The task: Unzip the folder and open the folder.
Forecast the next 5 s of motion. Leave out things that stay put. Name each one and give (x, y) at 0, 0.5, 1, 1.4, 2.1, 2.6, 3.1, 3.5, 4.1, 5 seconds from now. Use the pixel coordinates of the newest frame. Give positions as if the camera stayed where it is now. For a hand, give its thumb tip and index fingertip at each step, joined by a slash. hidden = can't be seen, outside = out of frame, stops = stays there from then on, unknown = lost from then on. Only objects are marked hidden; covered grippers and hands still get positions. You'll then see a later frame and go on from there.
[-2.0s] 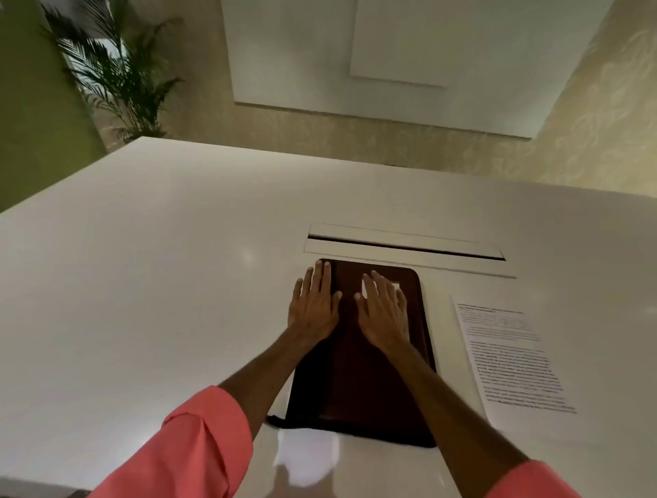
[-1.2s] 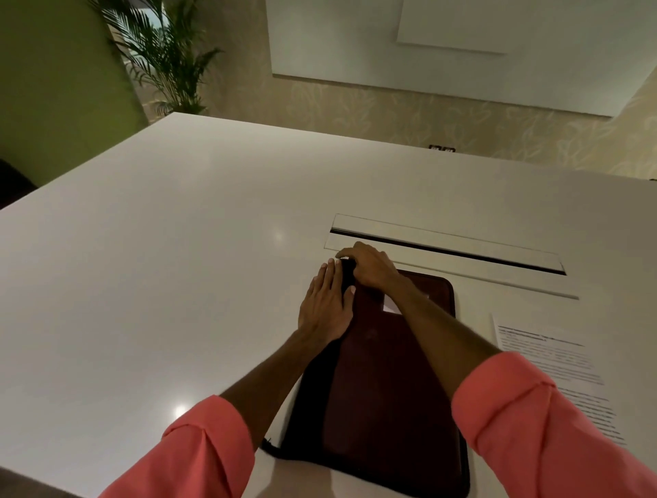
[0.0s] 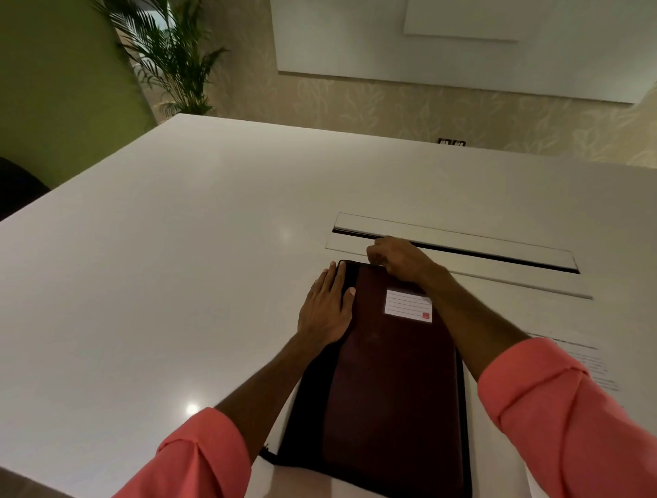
maroon zippered folder: (382, 365) (381, 367) (380, 366) (382, 365) (383, 364) (384, 367) (387, 371) (382, 374) (381, 381) (379, 389)
left hand: (349, 286)/(340, 262) (351, 288)/(340, 262) (351, 288)/(340, 263) (351, 290)/(340, 265) (356, 354)/(356, 317) (356, 359)/(356, 323) (356, 365)/(352, 329) (344, 389)/(335, 343) (305, 392)/(328, 357) (290, 397)/(316, 364)
right hand: (390, 259)/(381, 264) (432, 266)/(428, 271) (471, 290)/(466, 291) (475, 326)/(470, 323) (477, 341)/(469, 337) (483, 395)/(476, 393) (486, 473)/(475, 466) outside outside (262, 491)/(263, 493)

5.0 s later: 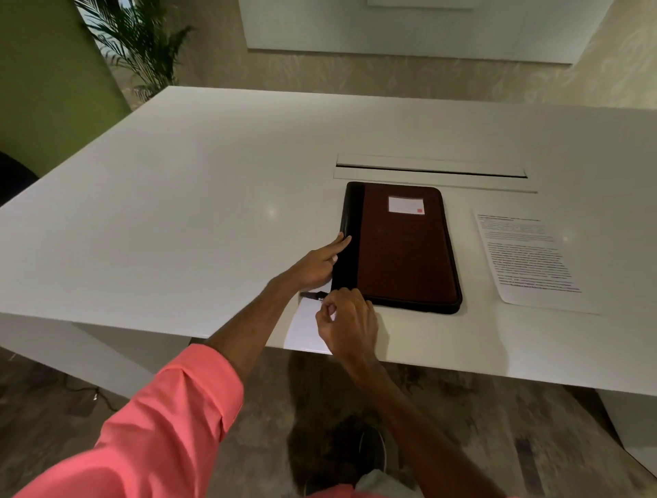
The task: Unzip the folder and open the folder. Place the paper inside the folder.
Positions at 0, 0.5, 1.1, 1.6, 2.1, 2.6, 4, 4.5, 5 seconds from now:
maroon zippered folder: (395, 243) (393, 242) (393, 244) (399, 238) (371, 234) (343, 240) (329, 244) stops
left hand: (333, 259)/(348, 238) (332, 254)/(347, 236) (354, 240)/(346, 220) (350, 222)/(348, 226) (368, 135)/(367, 119) (267, 168)/(274, 134) (325, 207)/(305, 189) (454, 225)/(436, 205) (513, 251)/(496, 229)
right hand: (324, 313)/(326, 312) (356, 281)/(356, 290) (453, 266)/(461, 258) (455, 229)/(453, 231) (387, 162)/(377, 156) (328, 219)/(330, 207) (393, 233)/(399, 211) (516, 249)/(522, 232) (574, 258)/(583, 255)

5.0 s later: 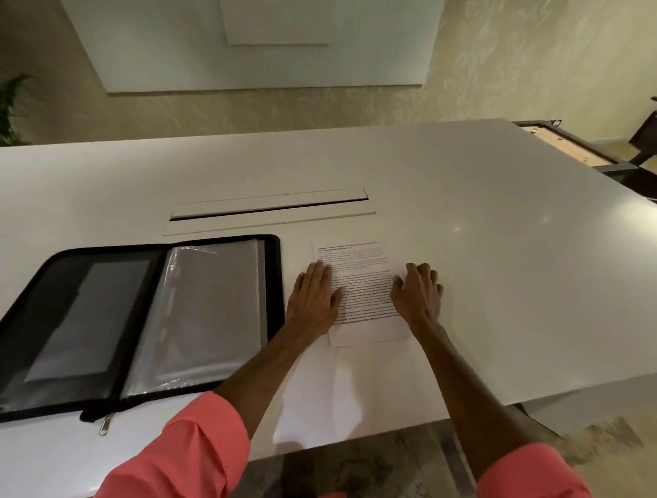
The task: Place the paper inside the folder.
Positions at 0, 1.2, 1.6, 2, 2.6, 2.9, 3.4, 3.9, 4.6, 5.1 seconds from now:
printed sheet of paper: (362, 291) (364, 268) (382, 211) (375, 224) (302, 224) (240, 223) (186, 233) (194, 225) (242, 165) (216, 147)
left hand: (341, 286)/(327, 264) (340, 265)/(305, 241) (339, 209)/(344, 196) (339, 240)/(341, 225) (266, 232)/(275, 220) (206, 231)/(215, 222) (155, 242)/(165, 233) (157, 230)/(169, 229) (191, 258)/(195, 240) (195, 260)/(197, 244)
right hand: (399, 279)/(410, 273) (393, 258)/(393, 255) (410, 219)/(414, 209) (401, 252)/(398, 236) (339, 227)/(331, 226) (276, 213)/(269, 219) (214, 219)/(215, 222) (223, 213)/(221, 214) (263, 183)/(258, 184) (238, 171)/(230, 172)

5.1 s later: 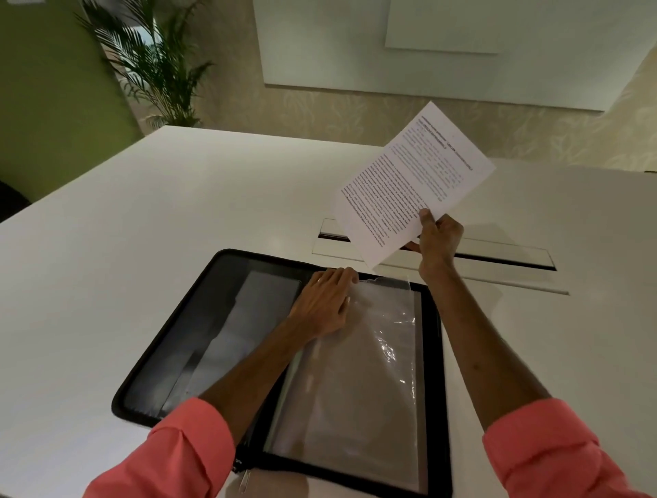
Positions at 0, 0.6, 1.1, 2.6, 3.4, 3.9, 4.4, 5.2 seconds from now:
printed sheet of paper: (411, 183) (389, 218) (390, 231) (378, 239) (367, 256) (372, 273) (365, 294) (363, 324)
left hand: (347, 299)/(354, 282) (348, 298)/(351, 278) (338, 276)/(339, 272) (317, 272)/(322, 269) (349, 280)/(351, 276) (367, 284)/(367, 279) stops
right hand: (422, 212)/(415, 214) (409, 232)/(406, 233) (418, 239)/(417, 238) (410, 238)/(409, 237) (395, 251)/(395, 250) (399, 245)/(395, 248) (400, 252)/(396, 253) (395, 256)/(389, 248)

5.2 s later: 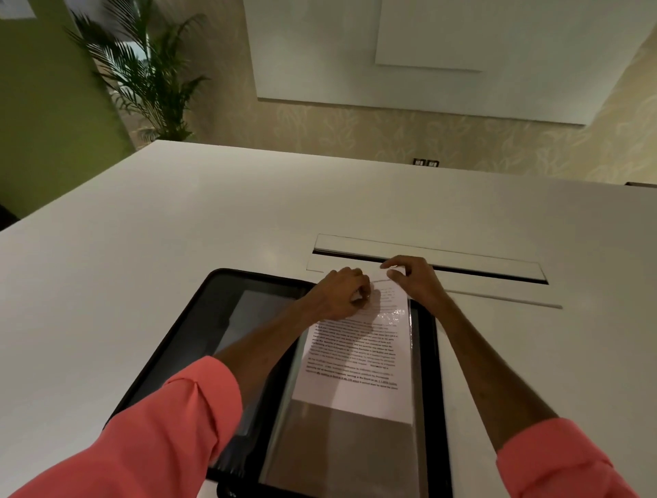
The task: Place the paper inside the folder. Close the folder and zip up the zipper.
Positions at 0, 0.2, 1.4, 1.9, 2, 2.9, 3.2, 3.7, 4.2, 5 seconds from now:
maroon zippered folder: (287, 382) (287, 382) (287, 382) (287, 382) (287, 382) (286, 379) (285, 380) (268, 398) (285, 422) (375, 397)
printed sheet of paper: (359, 344) (355, 360) (348, 400) (345, 402) (345, 402) (345, 402) (345, 402) (345, 402) (345, 402) hidden
left hand: (364, 300)/(365, 294) (364, 299)/(363, 292) (359, 302)/(366, 292) (336, 318)/(344, 302) (333, 324)/(339, 307) (150, 369)/(142, 350) (141, 352)/(140, 342) (136, 297)/(159, 303) (239, 305)/(252, 269) (379, 383)/(376, 342)
right hand: (389, 273)/(384, 265) (392, 287)/(384, 281) (383, 306)/(386, 304) (391, 326)/(388, 307) (368, 332)/(373, 315) (232, 376)/(239, 344) (214, 378)/(222, 349) (218, 344)/(227, 319) (257, 288)/(267, 276) (445, 388)/(447, 373)

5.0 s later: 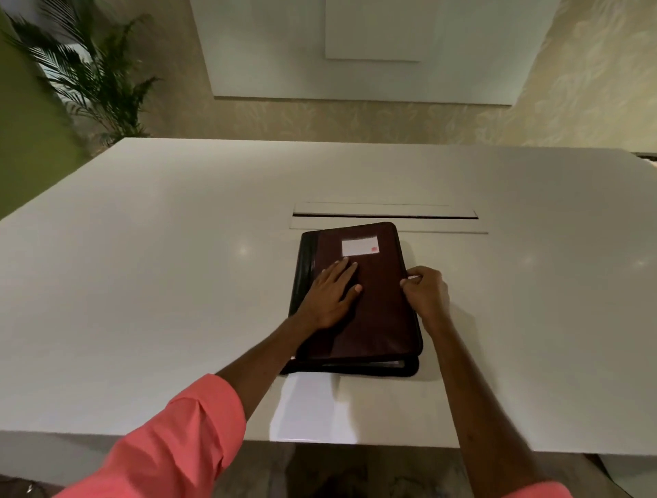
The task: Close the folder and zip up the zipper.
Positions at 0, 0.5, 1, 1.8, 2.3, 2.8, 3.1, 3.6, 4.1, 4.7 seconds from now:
maroon zippered folder: (356, 298) (353, 302) (348, 306) (339, 313) (340, 310) (342, 307) (345, 303) (349, 301) stops
left hand: (358, 285)/(352, 262) (352, 298)/(347, 274) (262, 335)/(286, 322) (261, 367)/(262, 362) (259, 366)/(255, 366) (280, 345)/(289, 323) (349, 326)/(355, 302) (346, 328)/(341, 299) stops
right hand: (405, 282)/(405, 275) (395, 301)/(402, 282) (316, 337)/(318, 316) (274, 376)/(279, 386) (324, 377)/(327, 389) (360, 377)/(364, 391) (360, 381)/(363, 390) (424, 379)/(424, 388) (428, 343)/(434, 355) (416, 295)/(422, 305)

